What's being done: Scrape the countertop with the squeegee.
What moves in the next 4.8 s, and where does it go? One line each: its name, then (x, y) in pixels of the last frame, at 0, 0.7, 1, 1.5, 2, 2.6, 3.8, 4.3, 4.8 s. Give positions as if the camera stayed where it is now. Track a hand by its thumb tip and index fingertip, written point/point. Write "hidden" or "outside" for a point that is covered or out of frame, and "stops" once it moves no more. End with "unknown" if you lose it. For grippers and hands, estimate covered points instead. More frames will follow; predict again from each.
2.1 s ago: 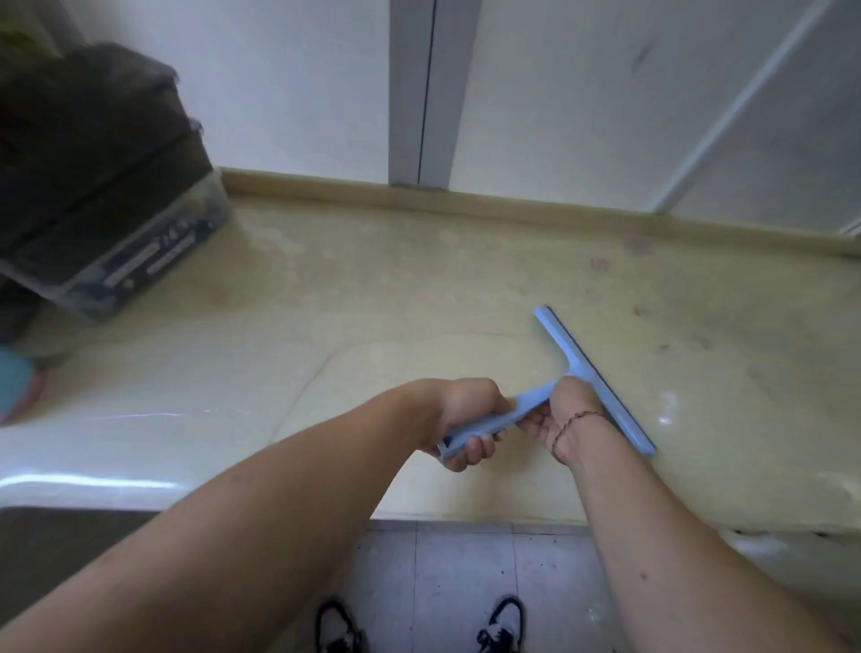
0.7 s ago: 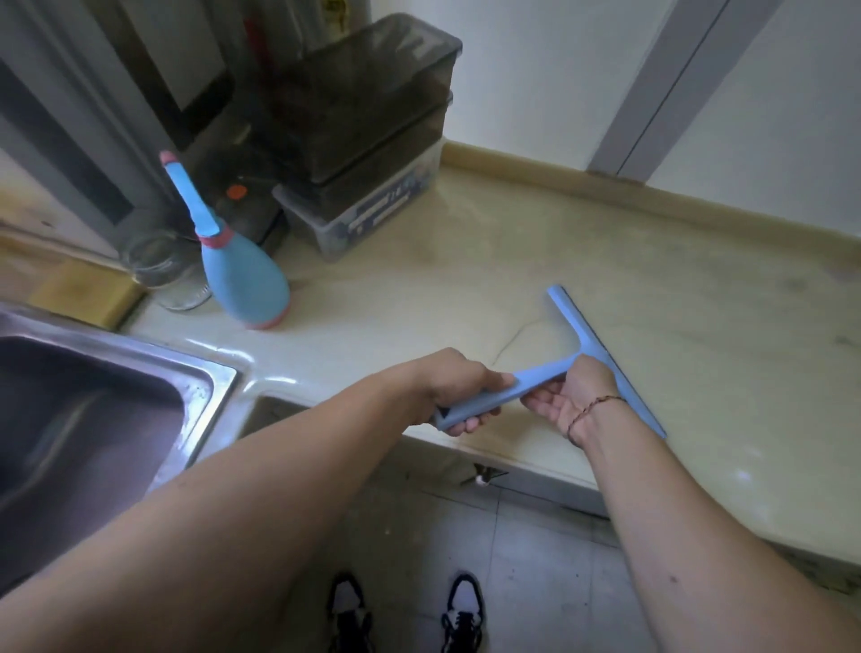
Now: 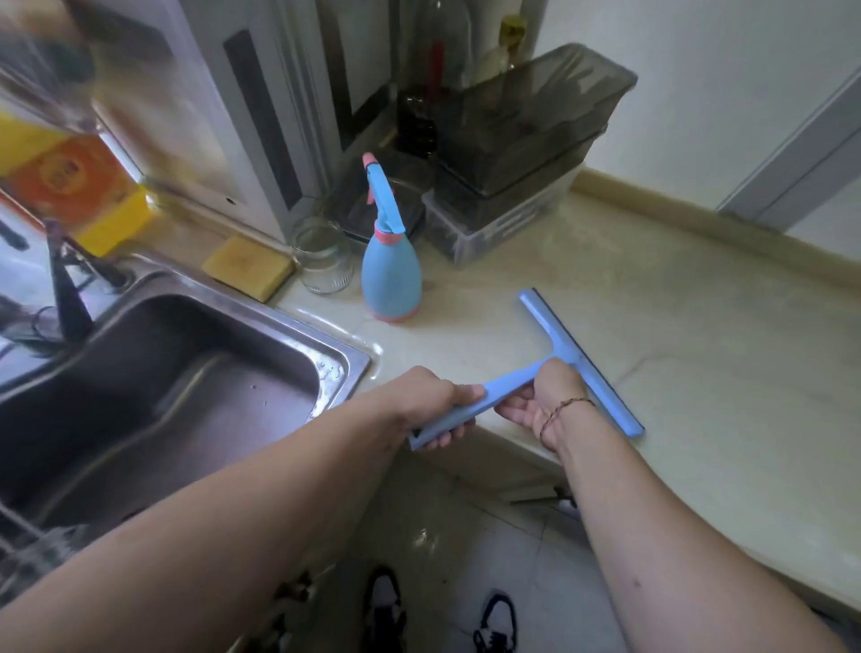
blue squeegee: (530, 374) (512, 416) (520, 429) (530, 433) (537, 444) (518, 358) (687, 415) (684, 497) (840, 474)
left hand: (485, 388)/(469, 421) (490, 490)/(487, 534) (507, 504)/(505, 551) (531, 514)/(530, 568) (543, 530)/(549, 599) (516, 401)/(525, 441) (712, 482)/(717, 519) (701, 598)/(708, 648) outside
right hand: (543, 366)/(513, 377) (524, 394)/(507, 416) (530, 398)/(516, 424) (537, 403)/(522, 430) (541, 414)/(527, 447) (519, 319)/(505, 348) (691, 381)/(664, 405) (683, 460)/(670, 503) (825, 431)/(802, 461)

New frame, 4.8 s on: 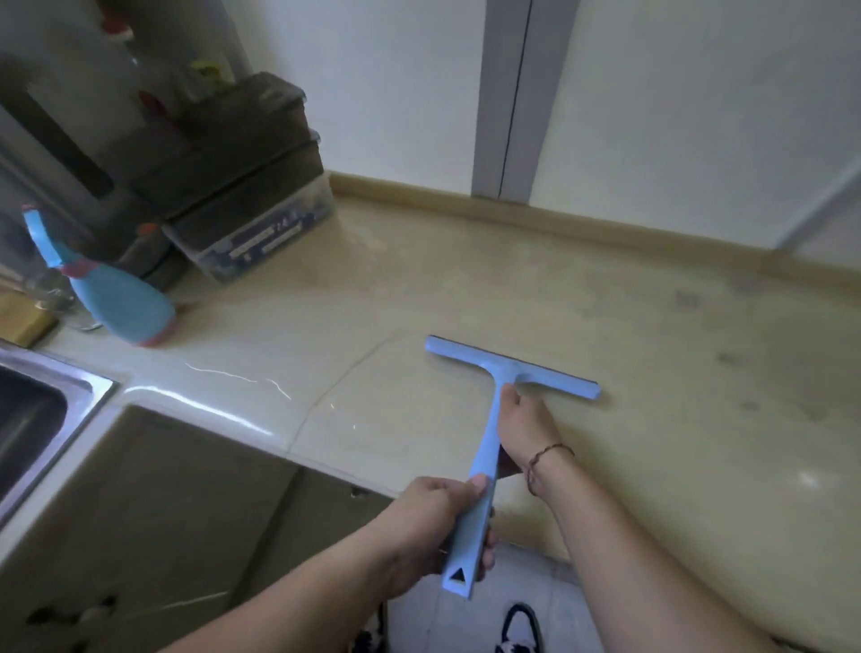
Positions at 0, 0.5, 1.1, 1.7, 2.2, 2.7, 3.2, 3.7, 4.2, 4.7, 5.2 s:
blue squeegee: (494, 420) (488, 488) (586, 462) (582, 543) (712, 501) (751, 524) (844, 643) outside outside outside outside
left hand: (482, 482)/(484, 519) (482, 578)/(490, 628) (578, 539)/(593, 586) outside (724, 594)/(734, 647) (783, 612)/outside outside outside outside outside outside
right hand: (508, 382)/(496, 414) (502, 442)/(491, 465) (582, 419)/(570, 459) (590, 501)/(568, 533) (708, 451)/(698, 498) (743, 468)/(716, 494) (825, 573)/(833, 640) outside outside outside outside

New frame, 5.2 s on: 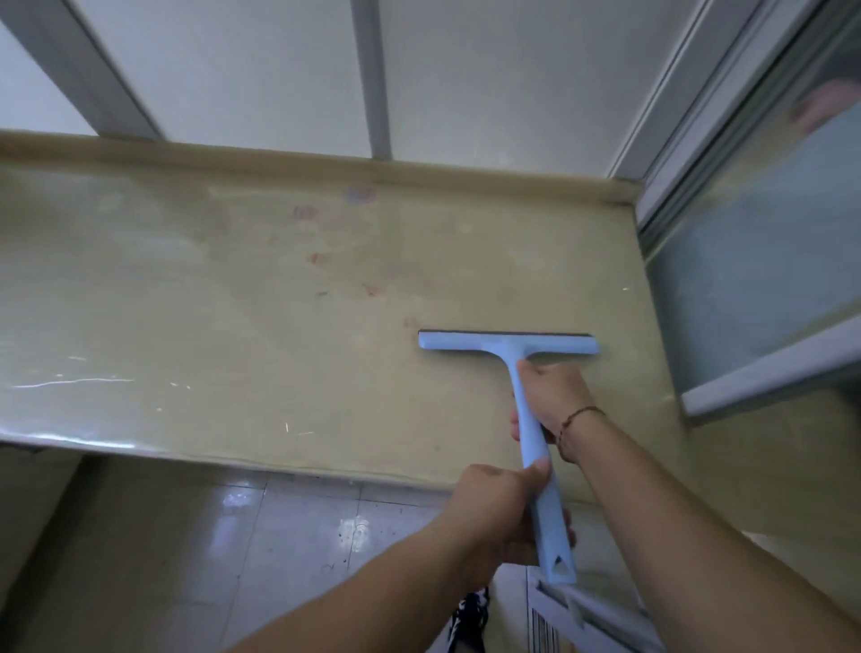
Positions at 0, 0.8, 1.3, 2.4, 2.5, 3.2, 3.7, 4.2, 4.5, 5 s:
blue squeegee: (522, 401) (551, 459) (613, 389) (547, 439) (410, 395) outside outside outside outside outside
left hand: (551, 464)/(550, 504) (568, 532)/(557, 563) (658, 451)/(644, 483) unknown
right hand: (519, 366)/(511, 395) (556, 427)/(548, 467) (611, 349)/(598, 382) (555, 413)/(527, 454) (440, 382)/(416, 411) outside outside outside outside outside

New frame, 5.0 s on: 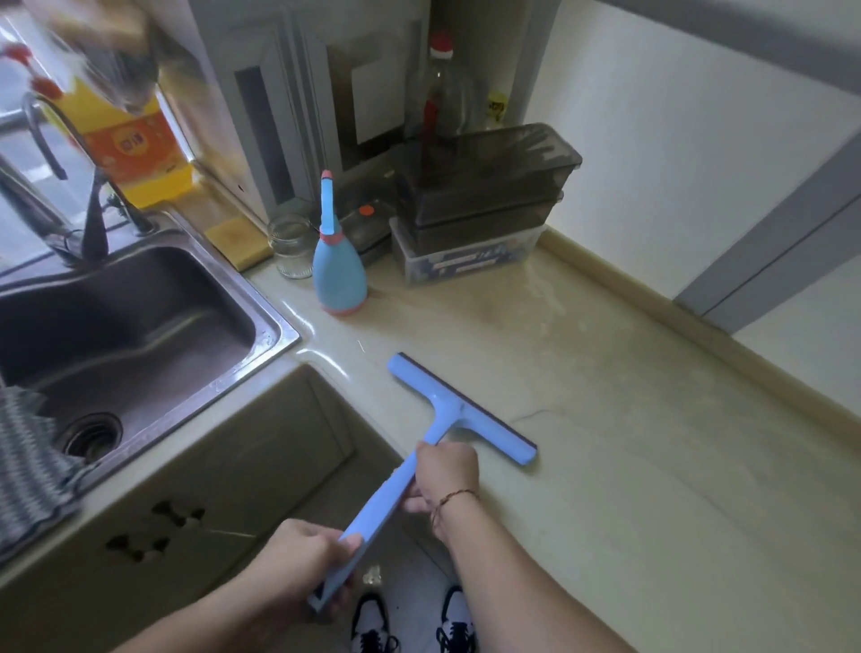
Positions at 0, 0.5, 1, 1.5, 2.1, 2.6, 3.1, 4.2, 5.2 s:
blue squeegee: (417, 458) (618, 393) (697, 381) (651, 458) (587, 577) (769, 529) outside outside outside
left hand: (360, 545)/(356, 575) (588, 453)/(582, 473) (687, 420)/(690, 443) (633, 517)/(635, 547) outside (763, 622)/(758, 645) outside outside outside
right hand: (423, 450)/(412, 456) (618, 379)/(603, 390) (682, 367)/(674, 380) (641, 445)/(631, 444) (580, 556)/(567, 558) (746, 502)/(749, 517) (835, 466)/(833, 477) outside outside

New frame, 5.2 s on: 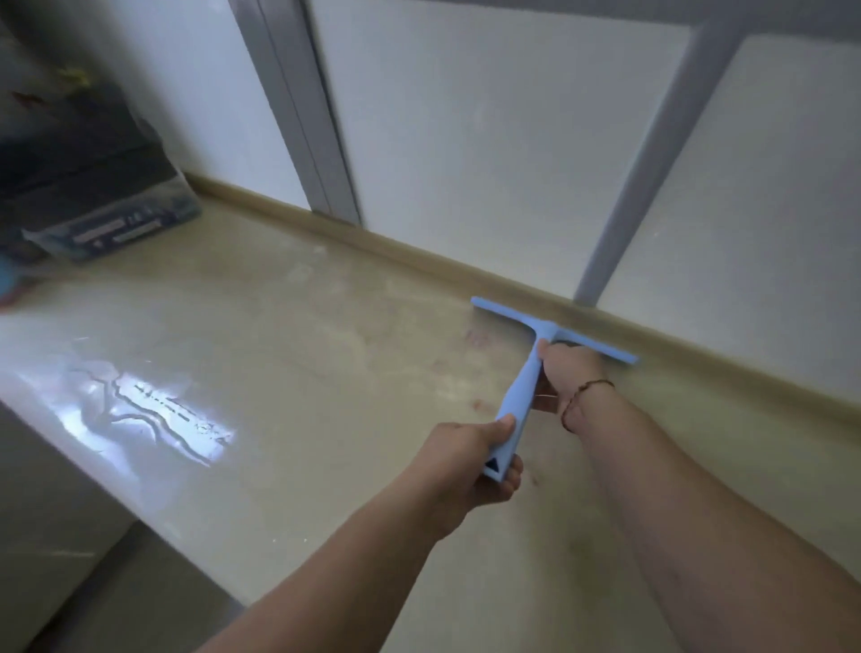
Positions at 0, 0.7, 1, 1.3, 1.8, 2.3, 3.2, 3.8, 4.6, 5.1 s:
blue squeegee: (531, 368) (452, 543) outside outside (673, 506) (698, 456) outside outside outside outside
left hand: (515, 421)/(519, 443) outside outside outside (681, 636)/outside (710, 545)/(710, 572) unknown
right hand: (536, 343)/(531, 358) (459, 513)/(455, 529) outside outside (663, 449)/(662, 477) (692, 416)/(693, 431) outside outside/(831, 605) outside outside

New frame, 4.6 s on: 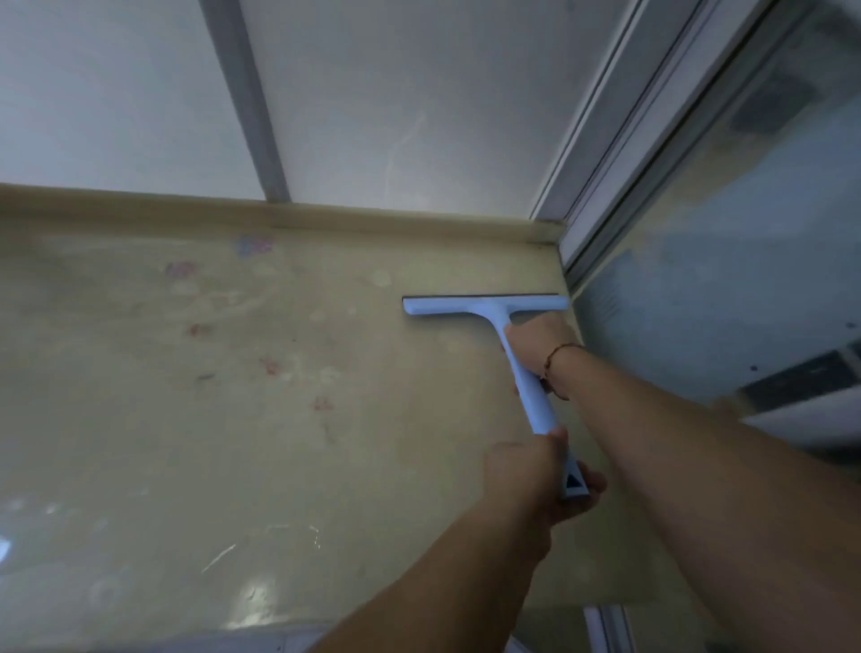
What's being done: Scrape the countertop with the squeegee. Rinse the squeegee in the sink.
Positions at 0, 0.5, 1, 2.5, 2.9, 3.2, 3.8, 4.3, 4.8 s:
blue squeegee: (514, 357) (542, 539) (537, 616) hidden hidden hidden hidden hidden hidden
right hand: (498, 329)/(515, 342) (549, 514)/(557, 521) (537, 539)/(534, 585) unknown

